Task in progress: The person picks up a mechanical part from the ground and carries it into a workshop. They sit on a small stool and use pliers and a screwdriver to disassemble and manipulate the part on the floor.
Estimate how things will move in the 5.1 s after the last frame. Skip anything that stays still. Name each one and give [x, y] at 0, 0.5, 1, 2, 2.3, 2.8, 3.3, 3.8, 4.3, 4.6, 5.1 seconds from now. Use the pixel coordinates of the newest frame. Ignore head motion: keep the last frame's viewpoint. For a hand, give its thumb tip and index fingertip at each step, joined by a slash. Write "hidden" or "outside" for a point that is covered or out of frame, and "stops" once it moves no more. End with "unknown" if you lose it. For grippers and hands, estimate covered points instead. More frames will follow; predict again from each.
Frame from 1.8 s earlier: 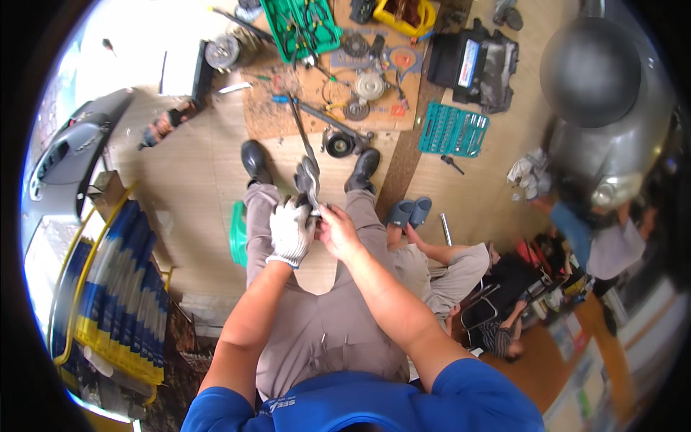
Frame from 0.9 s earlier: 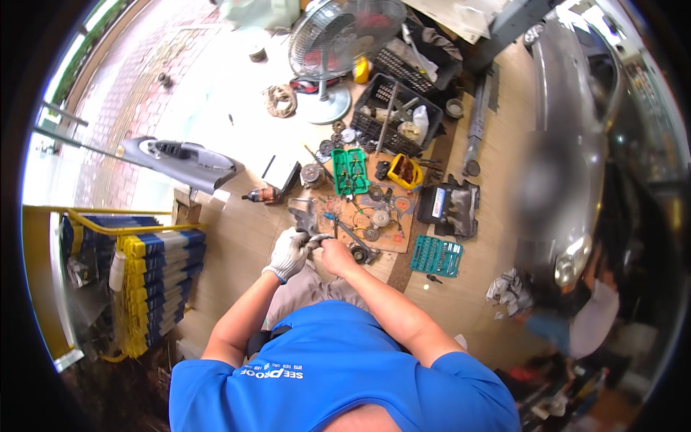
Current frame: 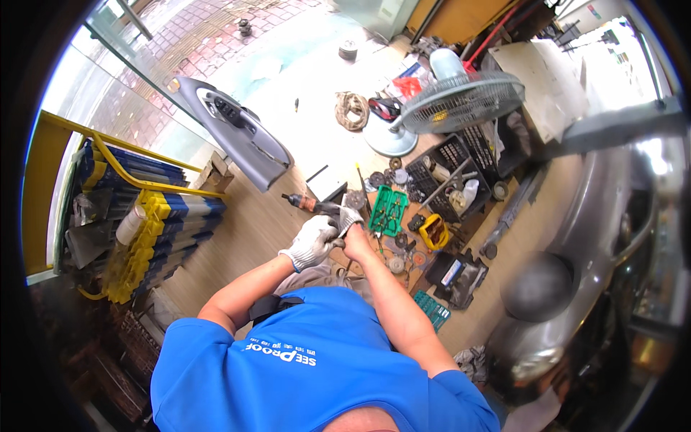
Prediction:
left hand: [340, 242]/[337, 237] [277, 172]/[274, 176] [302, 96]/[298, 100] [271, 5]/[268, 9] outside outside outside outside outside outside [238, 14]/[243, 16]
right hand: [336, 230]/[334, 218] [289, 160]/[283, 157] [298, 97]/[291, 97] [266, 14]/[251, 28] outside outside outside outside outside/[209, 1] [218, 2]/[223, 6] [252, 17]/[256, 18]

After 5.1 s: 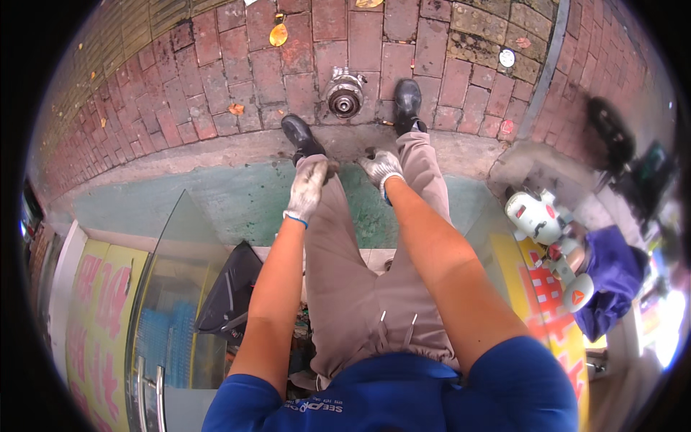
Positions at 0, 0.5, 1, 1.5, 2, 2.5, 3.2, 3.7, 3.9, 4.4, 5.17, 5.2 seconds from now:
metal AC compressor: [344, 96] [344, 95] [348, 70] [354, 120] [355, 106] [352, 133] [369, 193] [374, 246] [382, 202] [379, 233] [397, 240] [395, 240]
left hand: [326, 167]/[335, 170] [321, 71]/[332, 72] [320, 50]/[335, 55] [334, 105]/[340, 114] [339, 91]/[337, 100] [328, 123]/[333, 126] [337, 214]/[330, 184] [319, 218]/[350, 205] [345, 202]/[348, 184] [365, 262]/[332, 225] [407, 297]/[347, 224] [402, 291]/[348, 220]
right hand: [359, 162]/[370, 154] [352, 114]/[370, 85] [359, 88]/[362, 74] [367, 96]/[358, 105] [372, 91]/[365, 93] [368, 118]/[376, 117] [410, 200]/[393, 188] [420, 218]/[399, 203] [416, 200]/[410, 186] [409, 214]/[392, 201] [411, 223]/[390, 209] [413, 223]/[393, 208]

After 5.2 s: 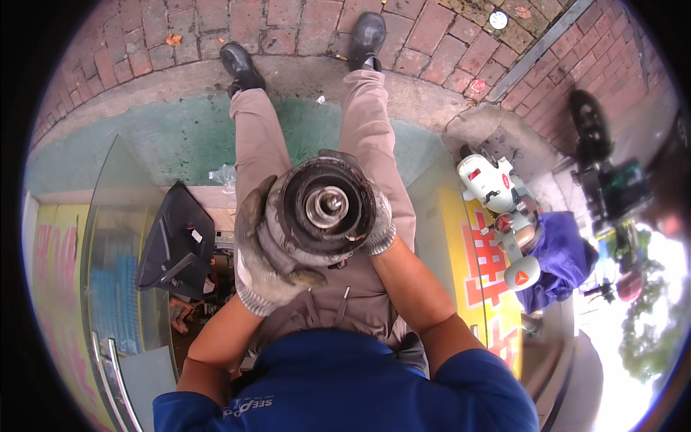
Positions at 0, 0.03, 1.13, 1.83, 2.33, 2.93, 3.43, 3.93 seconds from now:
metal AC compressor: [321, 213] [319, 210] [288, 207] [278, 237] [276, 262] [342, 372] outside [153, 419]
left hand: [330, 282]/[263, 185] [325, 273]/[266, 179] [269, 230]/[265, 166] [225, 224]/[277, 186] [211, 256]/[274, 191] outside/[255, 416] outside outside/[120, 399]
right hand: [345, 182]/[323, 161] [348, 182]/[327, 160] [317, 263]/[310, 230] [340, 160]/[337, 155] [372, 201]/[364, 178] [392, 274]/[324, 275] outside/[182, 409] [115, 406]/[120, 378]

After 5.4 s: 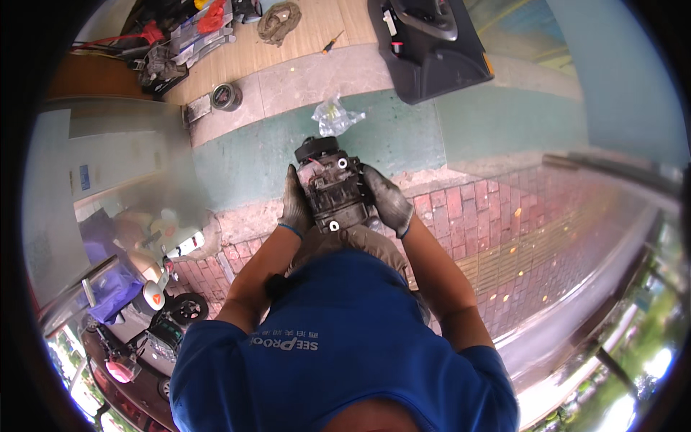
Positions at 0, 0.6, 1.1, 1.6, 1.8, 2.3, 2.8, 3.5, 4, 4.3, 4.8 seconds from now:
metal AC compressor: [331, 186] [253, 70] outside outside outside outside hidden hidden hidden outside outside
left hand: [291, 164]/[327, 161] [223, 60]/[256, 58] outside outside outside unknown
right hand: [367, 169]/[351, 166] [284, 68]/[277, 50] outside outside outside outside unknown

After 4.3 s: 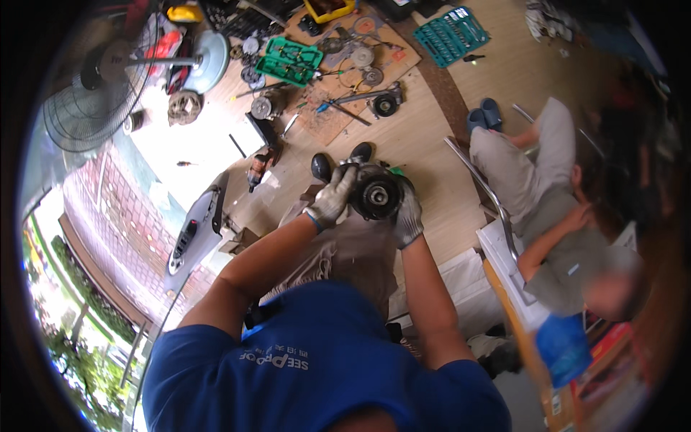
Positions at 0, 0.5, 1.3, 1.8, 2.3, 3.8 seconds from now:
metal AC compressor: [374, 192] [324, 144] [325, 125] stops
small green plastic stool: [396, 172] [396, 172] [367, 206] [371, 189] stops
left hand: [350, 190]/[354, 169] [297, 142]/[312, 140] [365, 198]/[365, 200] [357, 183]/[357, 175] [308, 145]/[308, 153] [304, 154]/[291, 145]
right hand: [400, 180]/[386, 173] [331, 129]/[328, 129] [363, 134]/[363, 135] [382, 131]/[376, 139] [370, 92]/[375, 91] [389, 113]/[392, 111]

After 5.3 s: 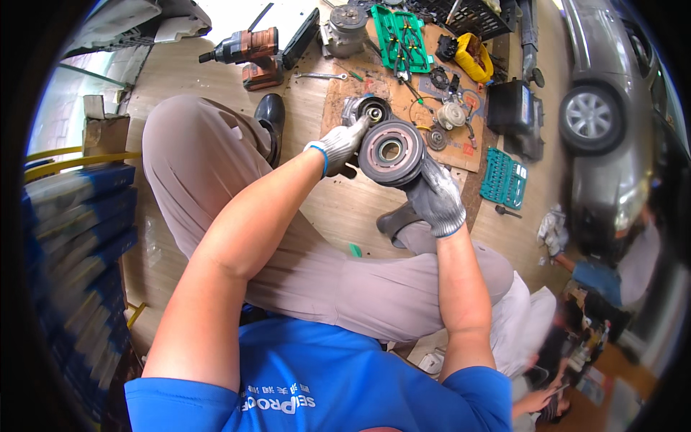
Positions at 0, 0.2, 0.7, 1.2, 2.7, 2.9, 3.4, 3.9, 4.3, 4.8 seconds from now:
round black clutch pulley: [391, 152] [378, 149] [373, 167] [365, 151] [375, 107] [371, 112] stops
left hand: [375, 117]/[374, 133] [361, 110]/[370, 133] [366, 140]/[368, 152] [359, 132]/[357, 143] [369, 88]/[358, 90] [363, 91]/[353, 93] stops
right hand: [413, 165]/[404, 146] [404, 159]/[395, 144] [392, 162]/[384, 163] [389, 144]/[380, 144] [396, 107]/[394, 112] [394, 111]/[391, 117] stops

